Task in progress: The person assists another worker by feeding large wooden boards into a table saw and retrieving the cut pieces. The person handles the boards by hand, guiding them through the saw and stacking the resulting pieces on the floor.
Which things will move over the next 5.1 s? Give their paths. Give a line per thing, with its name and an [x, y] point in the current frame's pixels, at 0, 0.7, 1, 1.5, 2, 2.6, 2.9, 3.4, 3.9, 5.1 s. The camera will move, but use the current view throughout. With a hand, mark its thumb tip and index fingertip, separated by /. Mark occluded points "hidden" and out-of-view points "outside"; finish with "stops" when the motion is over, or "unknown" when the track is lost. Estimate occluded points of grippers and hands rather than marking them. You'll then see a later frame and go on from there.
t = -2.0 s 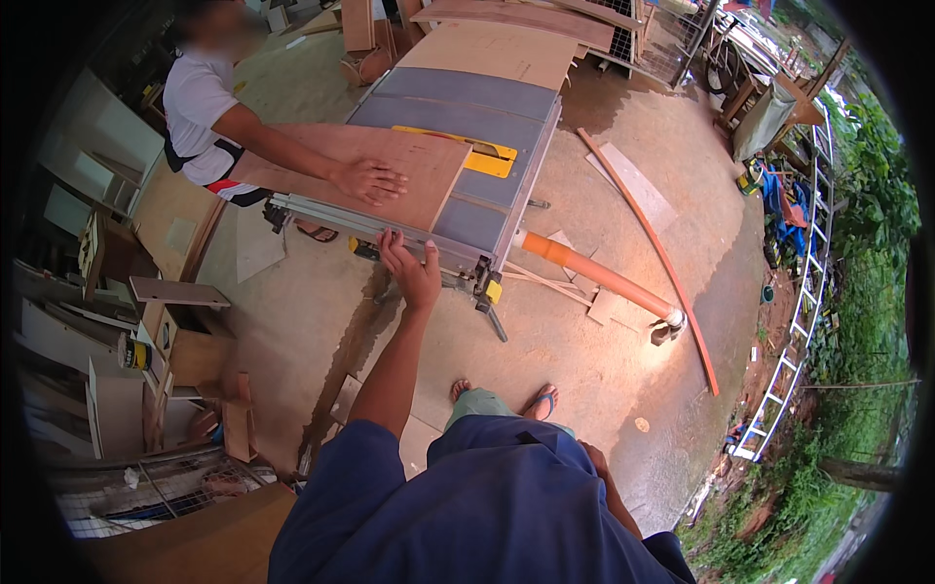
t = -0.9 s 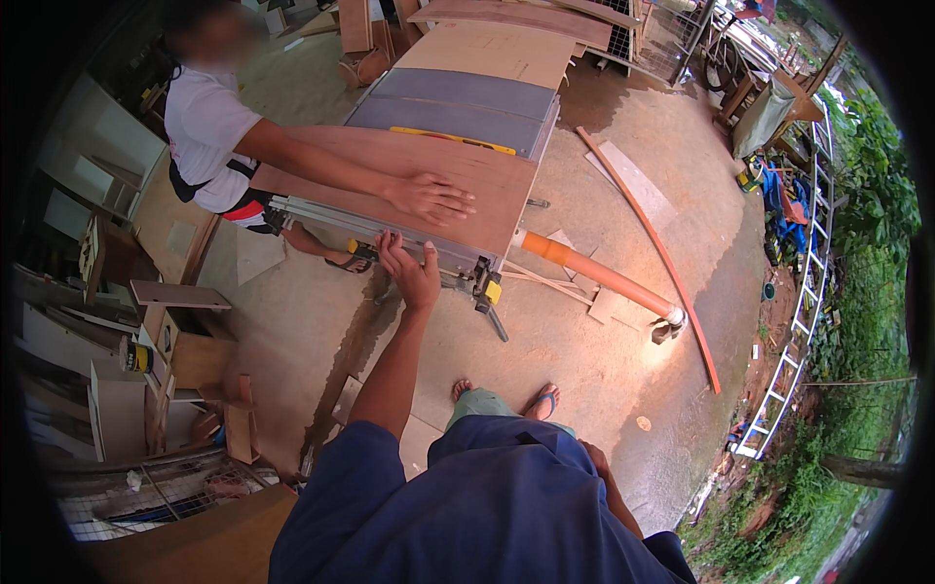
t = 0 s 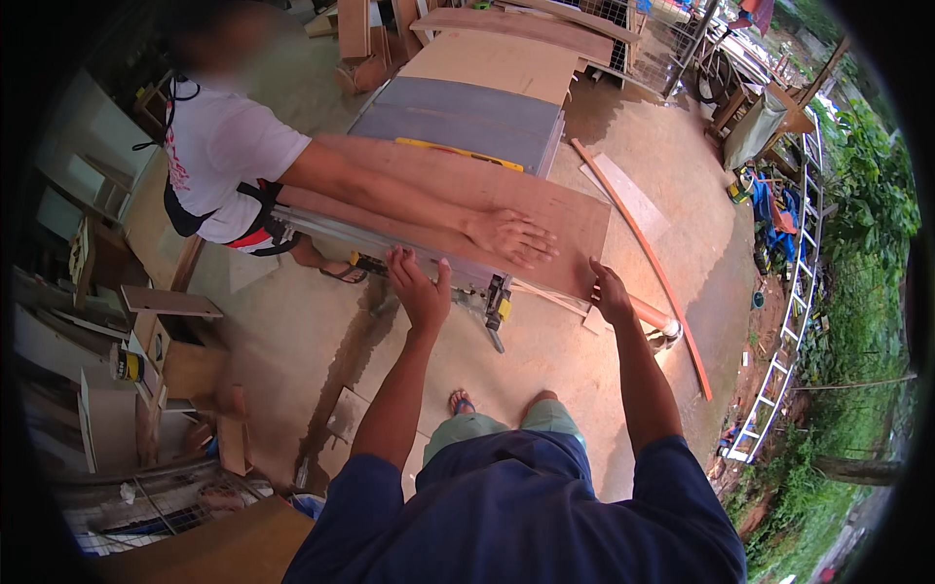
long reddish-brown plywood board: [438, 200] [488, 206] [504, 212] [523, 219] [549, 224] [581, 235] [594, 238] [610, 248] [624, 257] [665, 271]
left hand: [443, 263]/[410, 251] [432, 267]/[402, 252] [436, 264]/[405, 252] [434, 265]/[402, 253] [434, 266]/[402, 253] [433, 266]/[402, 254] [433, 266]/[403, 254] [431, 266]/[402, 254] [429, 267]/[400, 254] [588, 312]/[561, 290]
right hand: [594, 262]/[588, 268] [578, 254]/[574, 255] [580, 255]/[582, 256] [605, 264]/[604, 263] [638, 270]/[632, 272] [671, 281]/[661, 283] [680, 287]/[671, 292] [699, 294]/[690, 300] [713, 304]/[706, 310] [743, 314]/[736, 339]

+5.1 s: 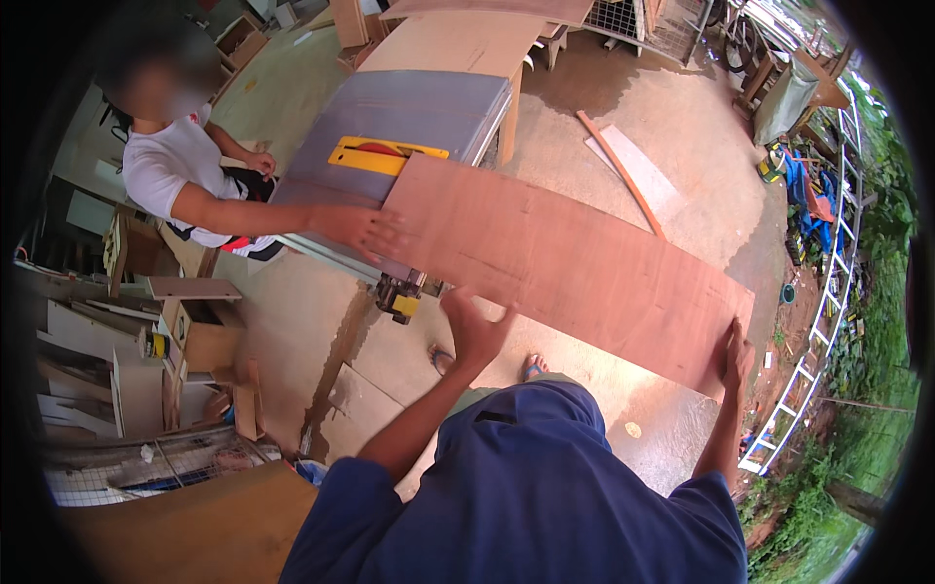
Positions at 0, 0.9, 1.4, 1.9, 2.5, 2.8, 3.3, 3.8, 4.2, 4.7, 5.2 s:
long reddish-brown plywood board: [573, 266] [566, 243] [473, 232] [389, 241] [166, 297] [245, 170] stops
left hand: [510, 306]/[477, 281] [481, 265]/[528, 246] [380, 219]/[411, 213] [238, 262]/[268, 240] [338, 416]/[348, 412] [349, 429]/[358, 427] [374, 383]/[373, 383] [513, 363]/[497, 352] [502, 365]/[481, 371] [499, 370]/[480, 371] [495, 370]/[478, 373]
right hand: [738, 319]/[730, 348] [796, 402]/[793, 380] [820, 368]/[806, 330] [704, 319]/[713, 261] [243, 320]/[241, 301] [247, 255]/[246, 226] [471, 364]/[477, 359] [489, 391]/[488, 380] [482, 394]/[483, 383] [474, 390]/[474, 377] [478, 382]/[478, 370]

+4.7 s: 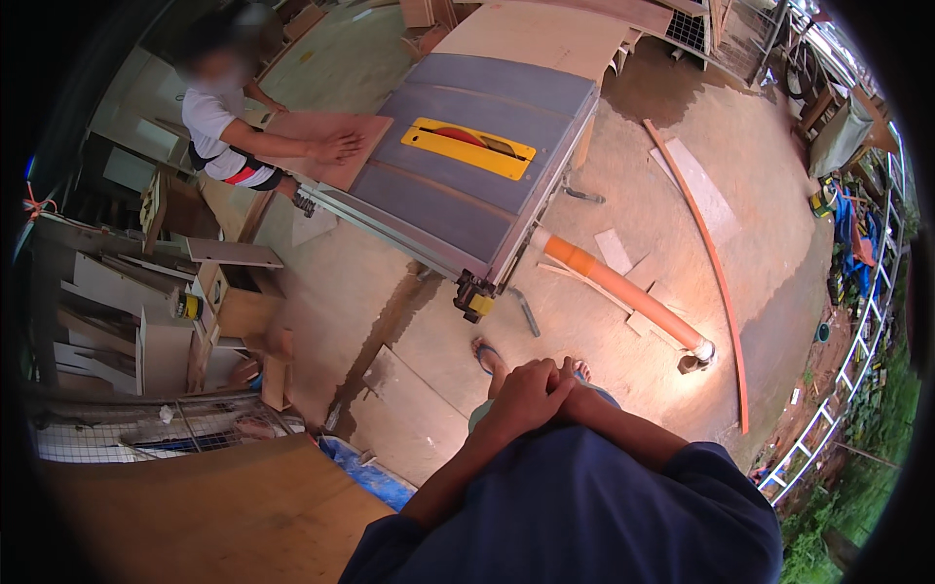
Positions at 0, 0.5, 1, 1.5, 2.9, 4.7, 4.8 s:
left hand: [572, 384]/[551, 382] [572, 384]/[553, 385] [412, 231]/[377, 246] [409, 236]/[383, 241] [411, 237]/[383, 243] [418, 234]/[390, 225] [420, 234]/[395, 222]
right hand: [537, 398]/[538, 385] [540, 389]/[540, 377] [595, 386]/[599, 383] [613, 410]/[613, 417] [605, 382]/[607, 388] [589, 332]/[589, 343] [582, 323]/[581, 333]

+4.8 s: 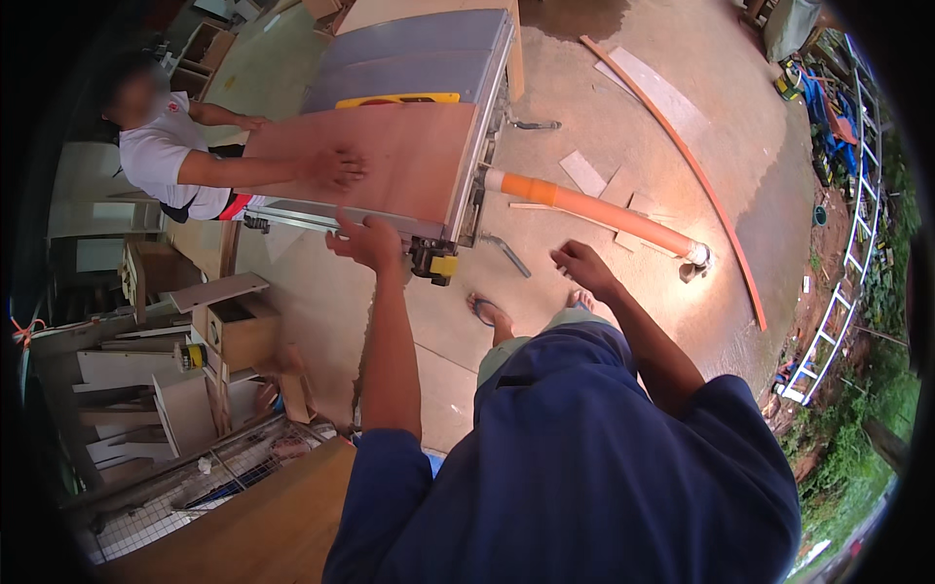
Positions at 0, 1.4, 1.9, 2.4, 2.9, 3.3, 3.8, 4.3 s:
long reddish-brown plywood board: [361, 161] [371, 164] [399, 165] [426, 165] [445, 172] [463, 173] [480, 178] [507, 180]
left hand: [364, 215]/[338, 212] [413, 219]/[400, 209] [415, 220]/[401, 212] [414, 219]/[403, 213] [413, 218]/[400, 212] [412, 218]/[403, 213] [413, 221]/[407, 214] [480, 217]/[469, 224]
right hand: [556, 256]/[560, 266] [511, 185]/[510, 199] [541, 168]/[533, 177] [579, 173]/[566, 176] [616, 188]/[601, 193] [624, 196]/[623, 200] [652, 210]/[651, 212] [681, 221]/[678, 219]

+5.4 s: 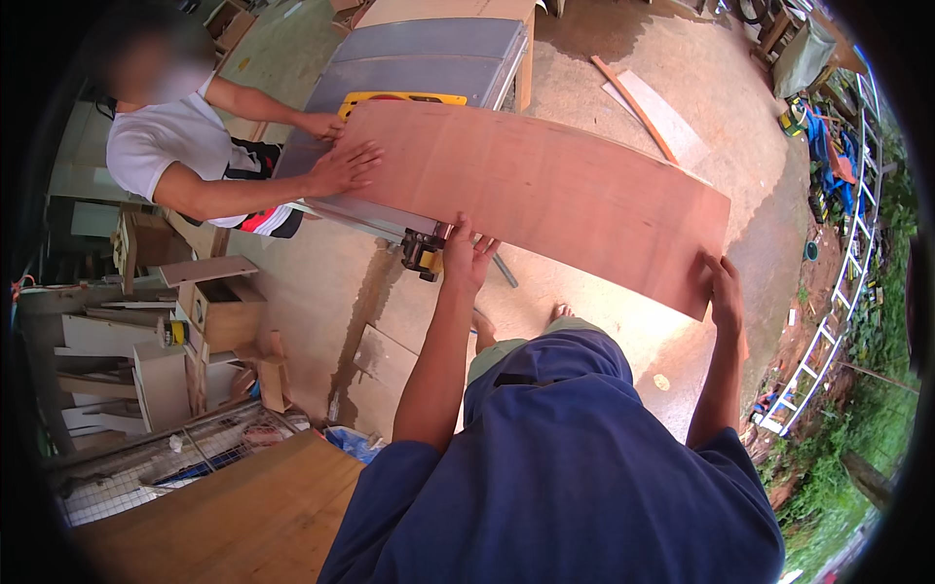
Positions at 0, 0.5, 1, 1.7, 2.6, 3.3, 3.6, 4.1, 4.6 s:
long reddish-brown plywood board: [541, 191] [556, 195] [588, 205] [596, 212] [574, 186] [442, 253] [350, 344] [186, 346] [197, 226]
left hand: [464, 213]/[471, 209] [493, 222]/[498, 217] [546, 245]/[548, 240] [543, 242]/[543, 236] [546, 226]/[583, 205] [247, 262]/[295, 210] [209, 302]/[244, 262] [200, 268]/[225, 243] [271, 180]/[296, 160]
right hand: [709, 254]/[703, 253] [729, 262]/[721, 265] [759, 278]/[752, 285] [761, 285]/[750, 306] [792, 379]/[790, 354] [814, 392]/[825, 317] outside outside [191, 424]/[97, 394]

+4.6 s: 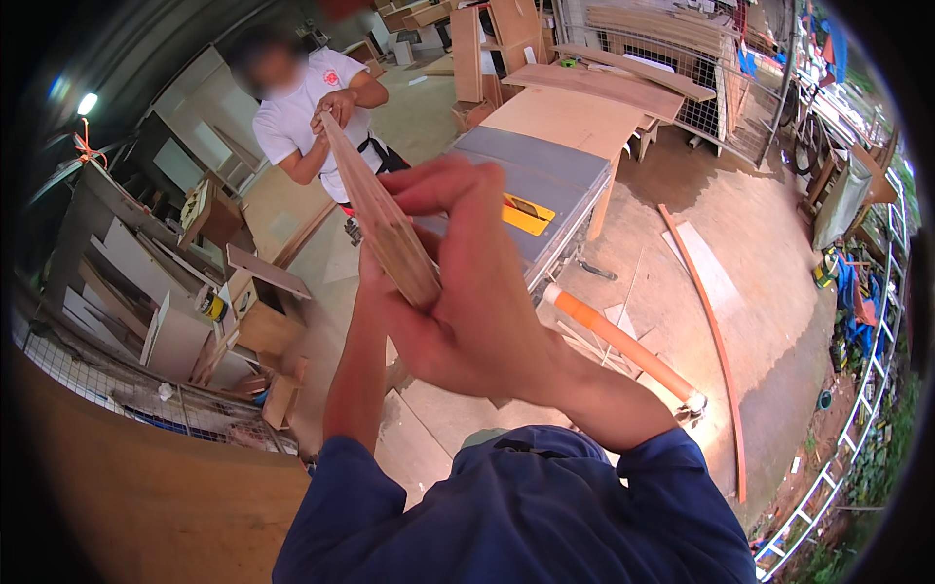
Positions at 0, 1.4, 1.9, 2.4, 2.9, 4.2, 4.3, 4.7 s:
long reddish-brown plywood board: [373, 204] [439, 236] [448, 246] [423, 237] [370, 226] [383, 235] stops
left hand: [405, 213]/[425, 209] [494, 318]/[478, 281] [510, 339]/[502, 310] [498, 321]/[475, 264] [473, 311]/[452, 263] [456, 441]/[445, 422] [457, 438]/[447, 420] [468, 435]/[463, 418]
right hand: [393, 272]/[409, 195] [469, 304]/[504, 277] [496, 326]/[521, 306] [495, 320]/[509, 299] [485, 309]/[472, 283] [473, 255]/[442, 222] [470, 255]/[438, 224] [467, 248]/[456, 222]

